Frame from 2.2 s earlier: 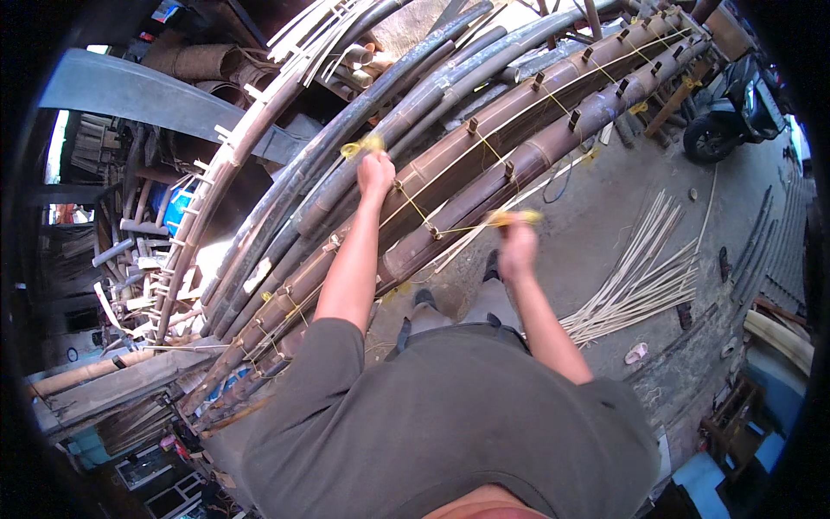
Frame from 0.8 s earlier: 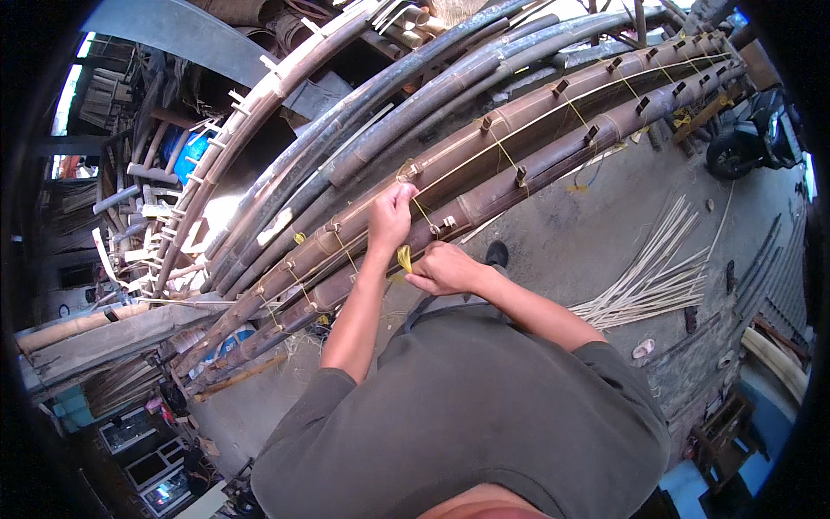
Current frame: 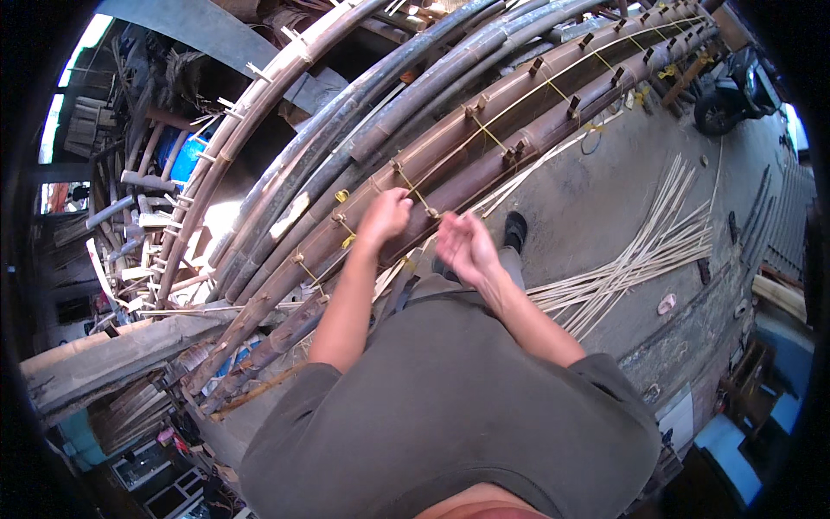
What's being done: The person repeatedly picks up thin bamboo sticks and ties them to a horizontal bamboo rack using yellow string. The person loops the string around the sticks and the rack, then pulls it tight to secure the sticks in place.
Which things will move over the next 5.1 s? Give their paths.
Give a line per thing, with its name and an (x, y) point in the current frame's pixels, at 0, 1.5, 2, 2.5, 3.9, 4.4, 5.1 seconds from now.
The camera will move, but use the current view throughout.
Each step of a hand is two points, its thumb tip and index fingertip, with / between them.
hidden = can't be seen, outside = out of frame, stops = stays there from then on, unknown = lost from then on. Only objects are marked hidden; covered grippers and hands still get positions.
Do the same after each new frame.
yellow string with bundled ends: hidden hidden (346, 228) (370, 252) (303, 264) (322, 277) hidden
left hand: (406, 192)/(403, 191) (381, 132)/(379, 137) (375, 239)/(365, 229) (360, 234)/(361, 235) (318, 272)/(325, 270) (281, 232)/(296, 233) (374, 150)/(370, 137)
right hand: (470, 212)/(445, 223) (478, 225)/(462, 242) (358, 233)/(351, 247) (345, 287)/(362, 284) (266, 255)/(282, 263) (343, 326)/(360, 330) (487, 282)/(481, 287)

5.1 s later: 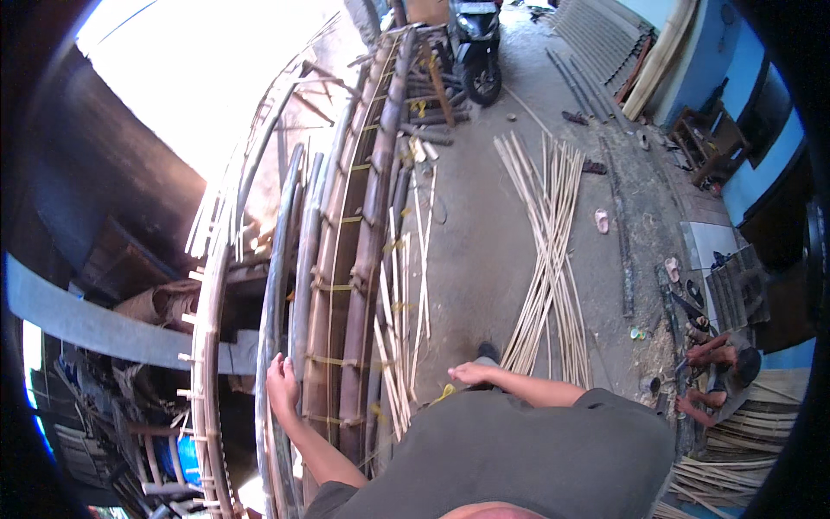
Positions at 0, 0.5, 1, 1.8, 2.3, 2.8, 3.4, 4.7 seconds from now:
thin bamboo stick: hidden hidden hidden (541, 271) (571, 161) (488, 43) (346, 190) (373, 63)
left hand: (284, 365)/(277, 360) (424, 224)/(417, 218) (472, 246)/(469, 248) (480, 271)/(476, 262) (485, 265)/(476, 257) (474, 134)/(469, 133) (329, 242)/(330, 259) (377, 61)/(376, 63)
right hand: (444, 371)/(449, 379) (515, 286)/(514, 291) (531, 285)/(530, 296) (537, 279)/(542, 277) (573, 184)/(573, 190) (487, 55)/(482, 61) (362, 158)/(360, 167) (434, 61)/(433, 66)

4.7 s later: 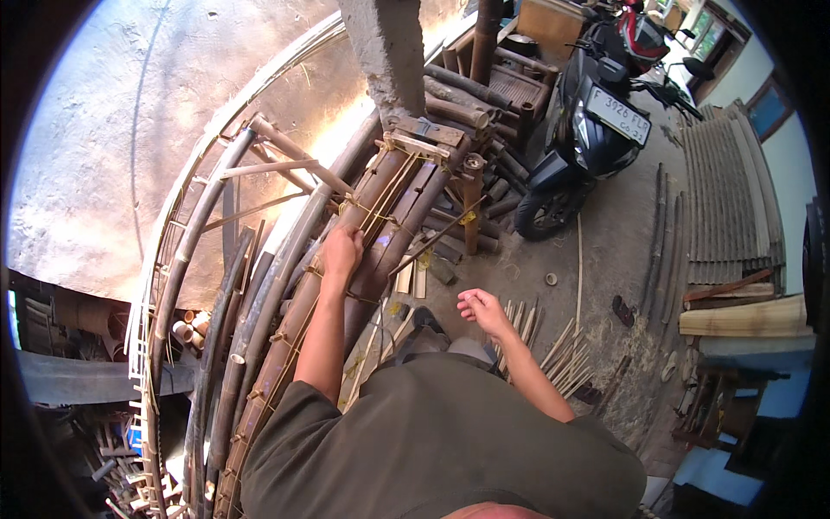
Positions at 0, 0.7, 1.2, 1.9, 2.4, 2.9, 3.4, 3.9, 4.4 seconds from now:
thin bamboo stick: (309, 324) (302, 343) (300, 327) (326, 281) (335, 280) (302, 335) (275, 383) (259, 400) (259, 389)
yellow string with bundled ends: (415, 153) (415, 153) (415, 153) (423, 160) (381, 151) (406, 158) (414, 154) stops
yellow string with bundled ends: (372, 211) (329, 249) (391, 228) (372, 212) stops
yellow string with bundled ends: hidden (327, 291) (327, 291) (327, 291) (329, 288) (331, 286) (332, 283) (322, 279) (350, 299)
left hand: (359, 235)/(357, 236) (366, 237)/(361, 234) (371, 221)/(374, 224) (410, 176)/(402, 176) (407, 168)/(407, 175) (352, 134)/(353, 139) (303, 253)/(296, 254) (332, 284)/(334, 284) (326, 279)/(332, 282)
right hand: (467, 296)/(459, 298) (336, 222)/(339, 230) (404, 266)/(421, 267) (467, 165)/(460, 167) (370, 149)/(377, 161) (472, 174)/(471, 186) (386, 296)/(378, 318) (278, 277)/(282, 268) (372, 335)/(385, 337)

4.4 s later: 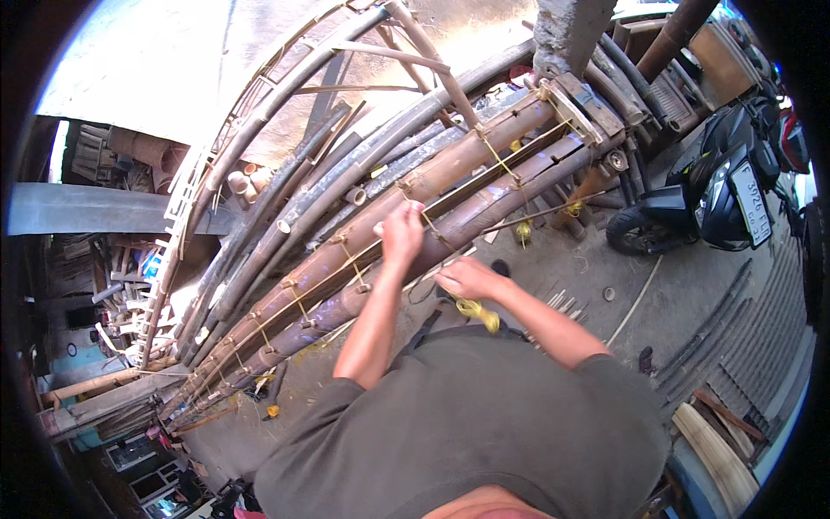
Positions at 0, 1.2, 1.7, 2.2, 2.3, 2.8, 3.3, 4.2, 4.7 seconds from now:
thin bamboo stick: (300, 300) (242, 362) (241, 365) (241, 365) (241, 365) (241, 365) (237, 360) (279, 312) (279, 312)
yellow string with bundled ends: (434, 234) (423, 205) (423, 205) (423, 205) (423, 205) (423, 205) (423, 205) (423, 205) hidden
yellow string with bundled ends: (353, 262) (346, 248) (346, 288) (365, 268) (357, 272) (348, 264) stops
left hand: (417, 200)/(421, 204) (359, 253)/(364, 250) (323, 248)/(328, 241) (361, 176)/(353, 166) (391, 163)/(381, 148) (291, 195)/(283, 184) (313, 291)/(313, 279) (286, 235)/(290, 237) (260, 301)/(263, 298)
right hand: (439, 281)/(450, 286) (315, 230)/(331, 238) (398, 318)/(403, 323) (454, 302)/(458, 314) (452, 299)/(457, 311) (435, 319)/(426, 322) (273, 302)/(272, 310) (312, 348)/(322, 352) (300, 351)/(293, 351)

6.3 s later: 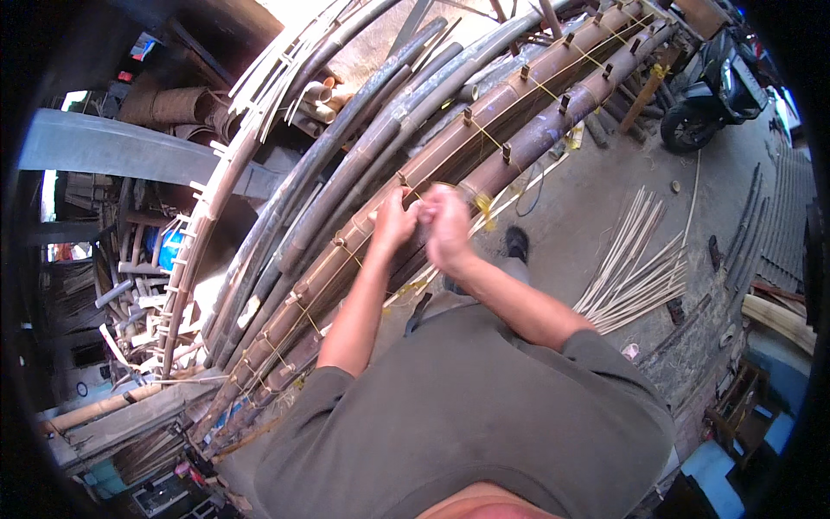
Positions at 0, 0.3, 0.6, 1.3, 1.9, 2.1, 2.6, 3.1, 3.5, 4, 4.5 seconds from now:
thin bamboo stick: (362, 250) (361, 242) (354, 254) (356, 249) (359, 239) (359, 244) (364, 239) (369, 234) (385, 226) (398, 216) (398, 216)
yellow string with bundled ends: (420, 199) (391, 186) (423, 209) (422, 195) (422, 195) (422, 195) (422, 195) hidden hidden hidden hidden
yellow string with bundled ends: (354, 257) (354, 257) (354, 257) (351, 272) (330, 265) (357, 272) (355, 262) (355, 262) (355, 262) (355, 262) hidden
yellow string with bundled ends: hidden hidden hidden hidden hidden hidden (317, 320) (272, 314) (319, 323) (321, 314) (318, 308)
left hand: (410, 199)/(406, 193) (414, 186)/(416, 184) (407, 191)/(410, 190) (335, 212)/(338, 211) (352, 245)/(353, 242) (347, 244)/(351, 244) (318, 216)/(316, 210) (315, 302)/(316, 295) (311, 301)/(316, 298) (291, 248)/(295, 247) (295, 346)/(292, 336)
right hand: (436, 190)/(429, 203) (374, 158)/(397, 157) (439, 274)/(457, 275) (397, 298)/(393, 302) (317, 249)/(329, 265) (380, 325)/(395, 323) (361, 351)/(359, 341) (243, 320)/(257, 316) (302, 360)/(323, 357) (327, 364)/(343, 363) (308, 356)/(301, 359)

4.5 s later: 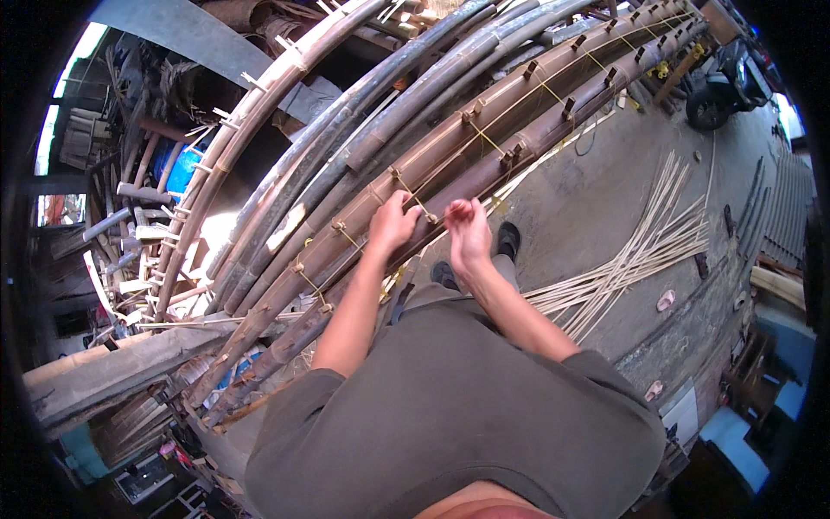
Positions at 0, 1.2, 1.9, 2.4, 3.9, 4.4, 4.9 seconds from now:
thin bamboo stick: (467, 143) (467, 143) (484, 130) (455, 150) stops
yellow string with bundled ends: (351, 240) (351, 240) (343, 249) (360, 257) (311, 316) (318, 291) hidden
left hand: (417, 208)/(409, 200) (364, 151)/(362, 155) (365, 237)/(368, 234) (313, 193)/(323, 200) (307, 270)/(316, 265) (314, 217)/(307, 223) (433, 137)/(426, 125)
right hand: (461, 202)/(447, 209) (461, 234)/(438, 239) (318, 210)/(336, 213) (374, 304)/(389, 302) (337, 338)/(347, 335) (356, 326)/(360, 320) (505, 288)/(507, 283)

